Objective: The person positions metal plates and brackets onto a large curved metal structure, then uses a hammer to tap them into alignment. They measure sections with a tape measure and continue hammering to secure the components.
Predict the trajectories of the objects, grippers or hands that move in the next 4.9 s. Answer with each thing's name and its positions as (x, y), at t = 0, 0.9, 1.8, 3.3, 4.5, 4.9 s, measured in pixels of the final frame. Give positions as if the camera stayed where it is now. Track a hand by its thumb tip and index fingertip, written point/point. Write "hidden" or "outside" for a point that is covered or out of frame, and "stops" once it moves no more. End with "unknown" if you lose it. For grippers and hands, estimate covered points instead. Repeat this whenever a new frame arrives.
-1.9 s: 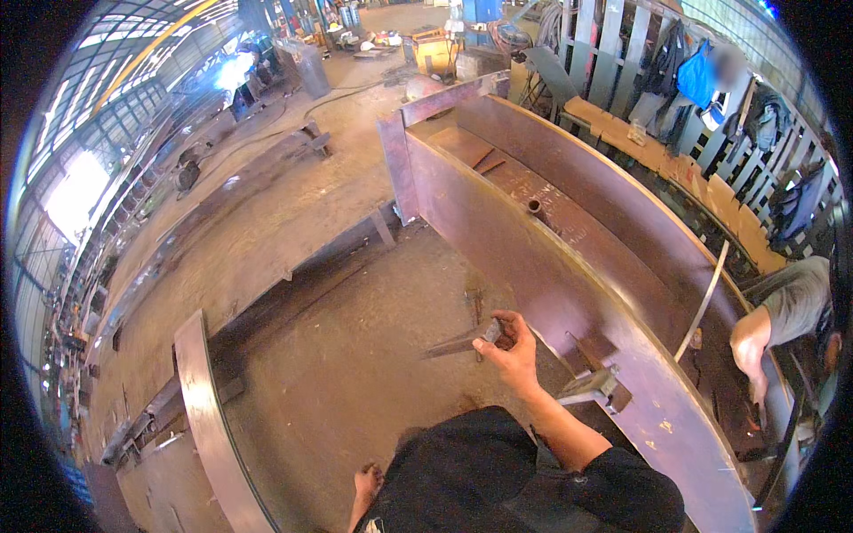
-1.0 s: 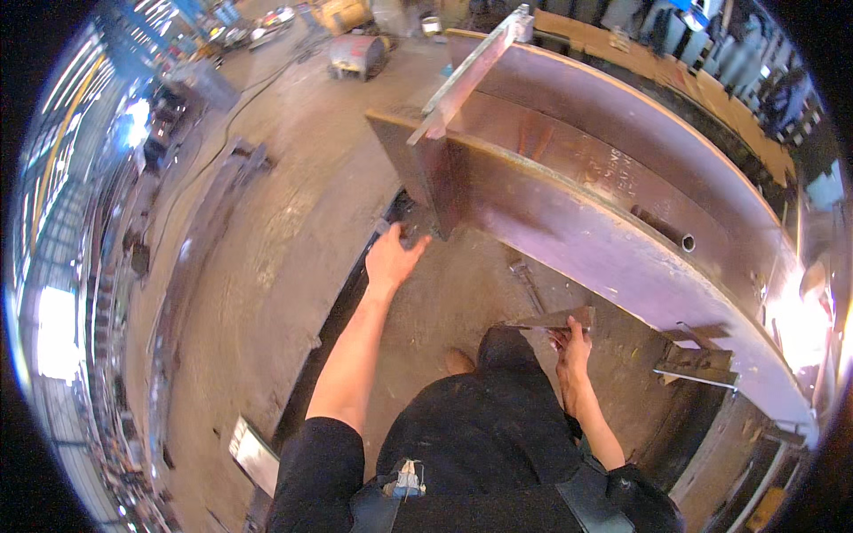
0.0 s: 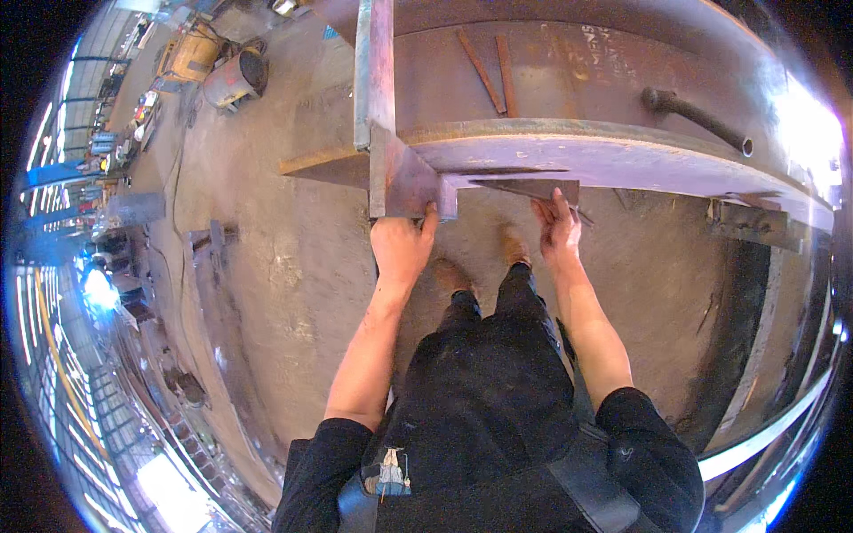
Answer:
steel wedge: (536, 189) (499, 187) (504, 190) (515, 191) (500, 183) (504, 186)
hammer with steel pipe handle: (694, 116) (694, 116) (694, 116) (684, 106) (550, 271) (667, 337)
large U-shaped steel bracket: (378, 100) (365, 75) (368, 71) (372, 64) stops
left hand: (432, 211)/(420, 211) outside/(355, 12) outside (502, 186)/(504, 194) (492, 180)/(494, 184) (492, 187)/(496, 185)
right hand: (557, 192)/(554, 193) (519, 185)/(511, 191) (517, 190)/(514, 195) (714, 120)/(710, 113) (534, 270)/(540, 265) (682, 321)/(677, 319)

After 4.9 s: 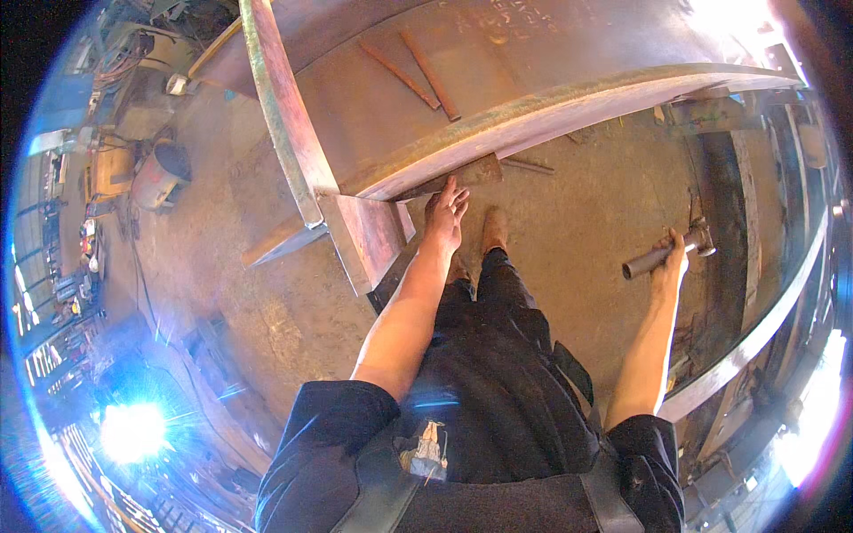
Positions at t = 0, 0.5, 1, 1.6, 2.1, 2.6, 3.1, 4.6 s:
steel wedge: (460, 176) (447, 180) (441, 186) (435, 188) (429, 193) (443, 191) (458, 189) (438, 188)
hammer with steel pipe handle: (669, 253) (575, 246) (501, 234) (580, 233) (603, 270) (632, 60) (320, 60) (642, 268)
large U-shaped steel bracket: (289, 127) (289, 127) (289, 127) (289, 127) (289, 127) (289, 127) (263, 157) (246, 158)
left hand: (449, 182)/(451, 177) (434, 185)/(436, 186) (427, 188)/(431, 189) (423, 196)/(424, 194) (422, 197)/(421, 202) (429, 179)/(429, 179) (437, 190)/(434, 187) (424, 191)/(437, 195)
right hand: (677, 233)/(671, 233) (564, 249)/(564, 243) (488, 238)/(491, 234) (573, 215)/(568, 219) (590, 265)/(596, 262) (645, 93)/(646, 57) (372, 66)/(370, 20) (634, 270)/(636, 251)

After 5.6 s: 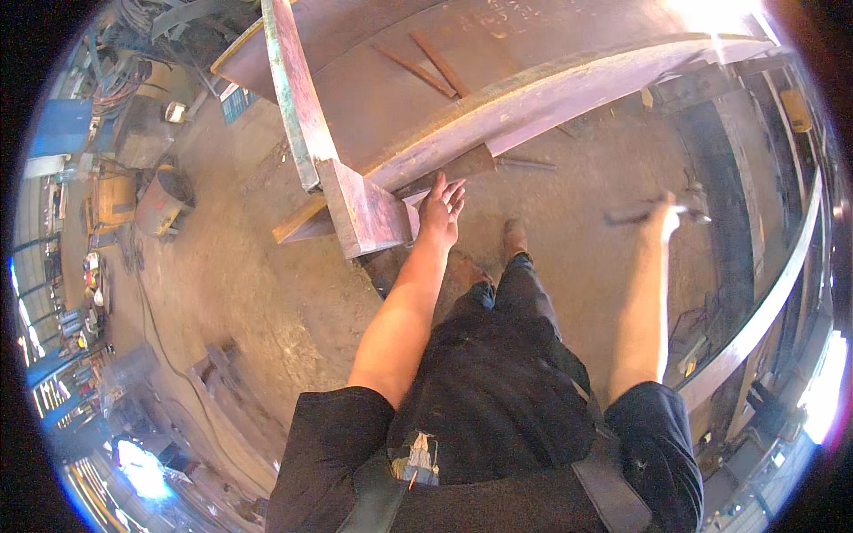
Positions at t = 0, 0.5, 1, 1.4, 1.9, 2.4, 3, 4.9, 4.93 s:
steel wedge: (456, 169) (447, 168) (453, 166) (446, 173) (455, 157) (443, 173) (437, 170) (437, 183) (437, 183)
hammer with steel pipe handle: (658, 213) (615, 245) (555, 211) (602, 241) (440, 132) (642, 222) (531, 204) (604, 268) (615, 273)
large U-shaped steel bracket: (301, 107) (301, 107) (301, 107) (301, 107) (279, 117) (294, 93) stops
left hand: (440, 175)/(443, 176) (432, 175)/(441, 180) (437, 173)/(443, 177) (432, 176)/(439, 181) (441, 165)/(444, 170) (430, 178)/(439, 182) (420, 178)/(424, 181) (475, 222)/(472, 219) (471, 238)/(461, 226)
right hand: (661, 189)/(653, 194) (605, 237)/(608, 236) (571, 193)/(573, 195) (593, 258)/(604, 233) (502, 158)/(460, 107) (631, 225)/(631, 219) (520, 214)/(522, 206) (597, 256)/(597, 259) (611, 258)/(610, 261)

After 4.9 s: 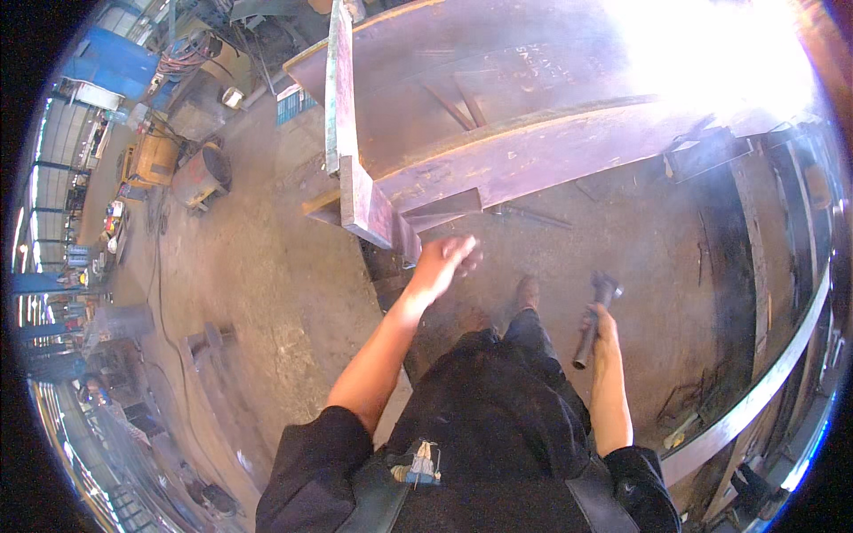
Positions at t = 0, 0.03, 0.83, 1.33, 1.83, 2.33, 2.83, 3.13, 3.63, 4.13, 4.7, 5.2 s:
hammer with steel pipe handle: (596, 317) (607, 324) (507, 263) (684, 336) (494, 261) (599, 428) (576, 481) (606, 460) (651, 424) (687, 387) (741, 380) (767, 331)
left hand: (473, 246)/(474, 246) (466, 257)/(461, 248) (364, 198)/(284, 198) (340, 192)/(277, 200) (341, 180)/(273, 193) (328, 170)/(268, 194) (459, 228)/(428, 234) (579, 228)/(565, 233) (746, 231)/(743, 226) (718, 246)/(711, 245) (746, 246)/(741, 245) (752, 251)/(745, 250)
right hand: (590, 304)/(591, 308) (604, 309)/(604, 312) (497, 267)/(498, 268) (686, 318)/(682, 319) (479, 278)/(476, 276) (587, 430)/(585, 433) (577, 467)/(571, 470) (597, 444)/(589, 447) (650, 384)/(642, 388) (689, 380)/(681, 386) (737, 382)/(735, 386) (770, 352)/(769, 356)

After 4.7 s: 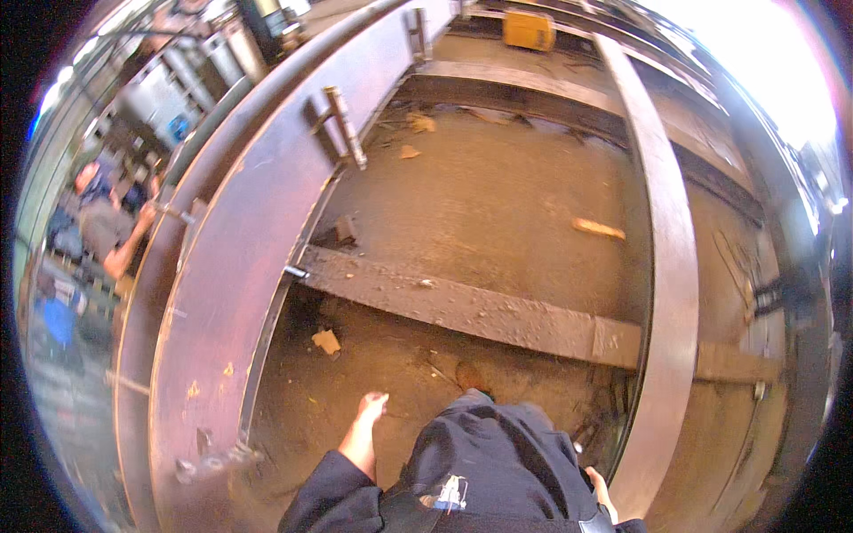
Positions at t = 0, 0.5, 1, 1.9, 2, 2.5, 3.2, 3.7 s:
hammer with steel pipe handle: (581, 456) (579, 358) (567, 268) (497, 213) (463, 235) (252, 288) (165, 303) (186, 319)
left hand: (389, 395)/(386, 398) (407, 383)/(404, 385) (428, 377)/(437, 387) (490, 371)/(487, 376) (488, 394)/(482, 401) (385, 464)/(393, 461) (146, 490)/(150, 494) (140, 390)/(146, 398)
right hand: (570, 471)/(573, 474) (605, 378)/(609, 381) (567, 254)/(571, 253) (495, 212)/(500, 213) (466, 228)/(470, 230) (253, 280)/(250, 278) (148, 300)/(147, 304) (177, 320)/(172, 322)

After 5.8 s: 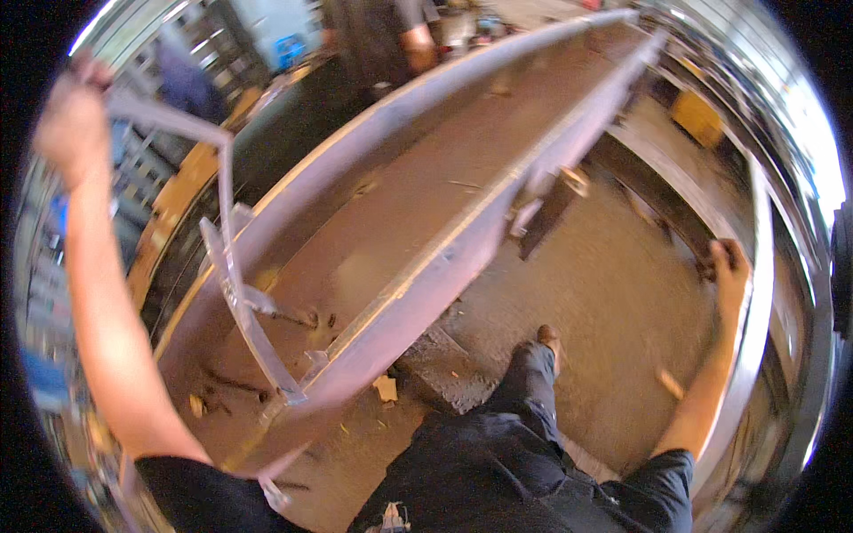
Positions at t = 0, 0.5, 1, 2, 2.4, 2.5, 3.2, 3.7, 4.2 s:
L-shaped steel square: (207, 135) (329, 141) (333, 156) (308, 168) (311, 170) (310, 167) (311, 173) (354, 297) (414, 333)
left hand: (96, 56)/(108, 63) (279, 102)/(279, 119) (318, 146)/(310, 163) (378, 244)/(377, 259) (380, 249)/(378, 262) (381, 250)/(379, 263) (380, 213)/(369, 209) (382, 216)/(381, 217) (407, 238)/(396, 237)
right hand: (717, 244)/(717, 248) (698, 136)/(698, 138) (402, 78)/(391, 72) (274, 119)/(273, 124) (278, 116)/(276, 120) (285, 111)/(282, 113) (377, 140)/(365, 146) (400, 226)/(392, 230) (405, 246)/(404, 246)

